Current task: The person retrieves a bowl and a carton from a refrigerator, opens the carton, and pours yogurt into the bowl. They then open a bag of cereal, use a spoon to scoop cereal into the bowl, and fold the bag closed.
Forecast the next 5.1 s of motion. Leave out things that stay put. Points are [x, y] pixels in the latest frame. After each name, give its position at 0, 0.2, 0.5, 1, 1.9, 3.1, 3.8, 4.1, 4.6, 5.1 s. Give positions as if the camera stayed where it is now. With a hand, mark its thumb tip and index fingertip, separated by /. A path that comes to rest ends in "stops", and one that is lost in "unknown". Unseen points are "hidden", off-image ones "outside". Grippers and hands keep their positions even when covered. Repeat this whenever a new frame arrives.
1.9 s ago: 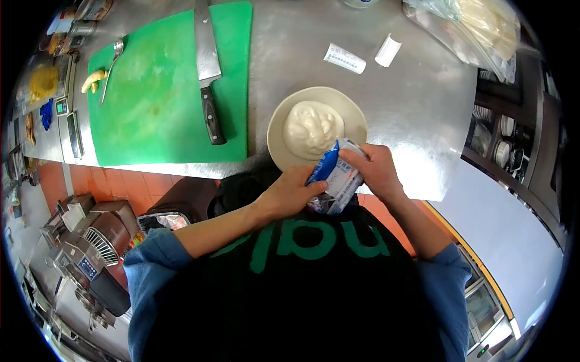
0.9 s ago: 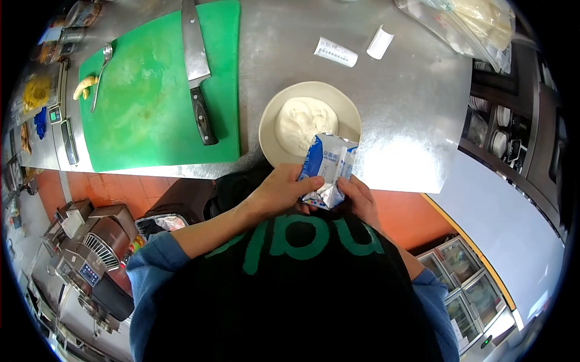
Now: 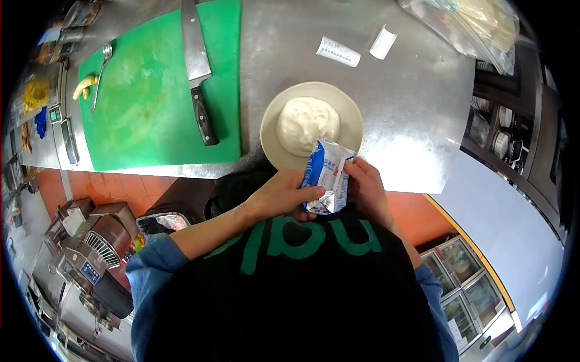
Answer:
blue and white yogurt carton: [327, 176] [332, 177] [328, 180] [325, 180] [326, 173] [320, 160] [324, 161] [323, 161] [324, 160] [326, 158]
left hand: [323, 191]/[325, 196] [328, 199]/[326, 197] [326, 211]/[324, 200] [323, 206]/[320, 197] [322, 197]/[319, 192] [323, 177]/[321, 171] [308, 161]/[310, 162] [313, 153]/[316, 158] [326, 156]/[327, 158] [329, 158]/[328, 161]
right hand: [349, 161]/[344, 153] [345, 165]/[367, 127] [323, 190]/[335, 162] [319, 173]/[321, 168] [323, 147]/[319, 158] [318, 196]/[313, 193] [323, 187]/[313, 186] [320, 194]/[310, 188] [319, 193]/[310, 186] [322, 197]/[315, 193]

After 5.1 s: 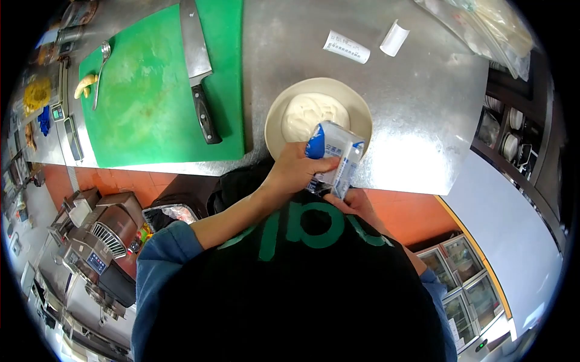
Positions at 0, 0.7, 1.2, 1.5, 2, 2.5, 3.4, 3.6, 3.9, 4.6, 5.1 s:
blue and white yogurt carton: [333, 159] [332, 173] [338, 177] [339, 183] [338, 179] [332, 174] [335, 160] [337, 158] [324, 160] [338, 162] [339, 159]
left hand: [336, 162]/[335, 164] [337, 175]/[327, 177] [338, 183]/[335, 182] [338, 190]/[332, 189] [339, 187]/[332, 184] [319, 154]/[318, 161] [321, 149]/[313, 162] [328, 153]/[318, 162] [333, 169]/[330, 165] [330, 134]/[333, 153] [324, 157]/[329, 158]
right hand: [327, 199]/[320, 194] [340, 191]/[331, 187] [357, 177]/[349, 159] [342, 178]/[339, 173] [329, 153]/[328, 163] [331, 155]/[332, 158] [326, 178]/[318, 174] [330, 178]/[322, 175] [330, 183]/[320, 185] [327, 184]/[321, 173] [332, 179]/[328, 171]

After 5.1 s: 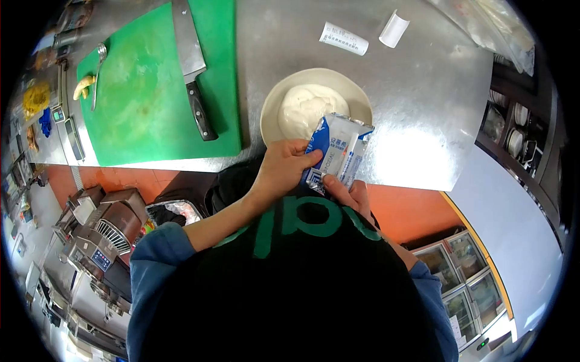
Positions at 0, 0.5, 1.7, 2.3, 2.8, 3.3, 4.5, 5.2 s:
blue and white yogurt carton: [336, 154] [332, 157] [338, 167] [339, 178] [336, 175] [333, 164] [322, 147] [332, 149]
left hand: [320, 152]/[326, 153] [316, 132]/[322, 141] [340, 161]/[331, 160] [343, 184]/[335, 174] [339, 184]/[329, 171] [332, 160]/[324, 159] [318, 176]/[320, 167] [323, 148]/[327, 145]
right hand: [329, 175]/[325, 166] [323, 177]/[320, 166] [350, 171]/[344, 160] [339, 168]/[335, 160] [328, 153]/[328, 165] [336, 131]/[334, 145] [317, 186]/[310, 191] [315, 174]/[314, 161]

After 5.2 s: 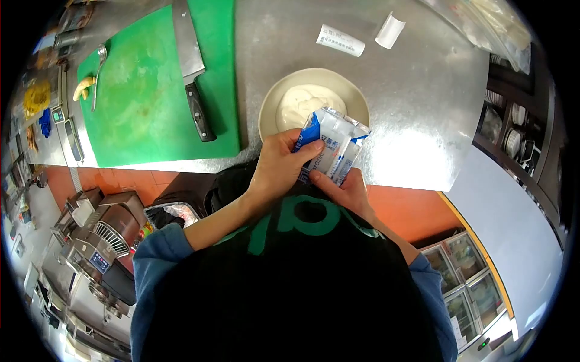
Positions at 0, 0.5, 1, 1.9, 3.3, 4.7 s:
blue and white yogurt carton: [331, 148] [325, 156] [326, 158] [325, 148] [339, 172] [321, 149]
left hand: [322, 146]/[325, 144] [310, 142]/[318, 148] [316, 131]/[318, 141] [327, 156]/[323, 157] [336, 194]/[329, 189] [324, 140]/[328, 147]
right hand: [314, 172]/[313, 160] [311, 186]/[311, 172] [312, 188]/[313, 165] [340, 181]/[332, 163] [327, 152]/[328, 159] [322, 186]/[318, 190]

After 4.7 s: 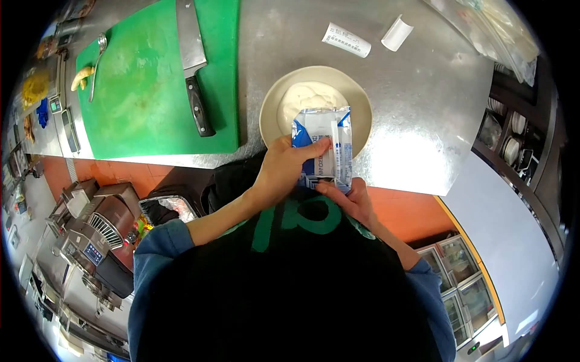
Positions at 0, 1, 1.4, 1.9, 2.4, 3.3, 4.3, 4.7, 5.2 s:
blue and white yogurt carton: [323, 148] [341, 146] [336, 155] [333, 157] [329, 144] [328, 144] [342, 174] [343, 172] [385, 158]
left hand: [326, 140]/[329, 147] [324, 144]/[329, 145] [319, 133]/[324, 143] [318, 124]/[320, 138] [329, 150]/[330, 147] [327, 151]/[322, 153] [335, 194]/[322, 192] [334, 191]/[321, 188] [286, 135]/[286, 136]
right hand: [322, 186]/[318, 190] [325, 172]/[324, 159] [323, 186]/[324, 170] [320, 185]/[322, 165] [341, 180]/[342, 161] [337, 188]/[331, 172] [336, 163]/[336, 159] [333, 143]/[333, 154] [383, 181]/[394, 172]

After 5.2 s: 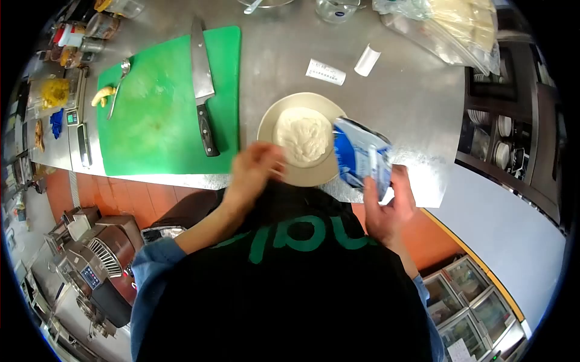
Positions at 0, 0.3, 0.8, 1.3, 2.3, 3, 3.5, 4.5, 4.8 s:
blue and white yogurt carton: [362, 158] [356, 173] [397, 141] [405, 126] stops
cream-colored bowl: [304, 138] [305, 136] [311, 125] [321, 110] stops
left hand: [279, 151]/[280, 154] [266, 153]/[263, 143] [276, 146]/[274, 130] [254, 156]/[254, 136] [70, 160]/[66, 164] [77, 177]/[77, 176] [73, 175]/[70, 172] [104, 179]/[111, 182] [100, 177]/[102, 184]
right hand: [364, 180]/[372, 169] [361, 186]/[364, 178] [400, 152]/[411, 140] [333, 100]/[334, 76] [64, 121]/[64, 108] unknown

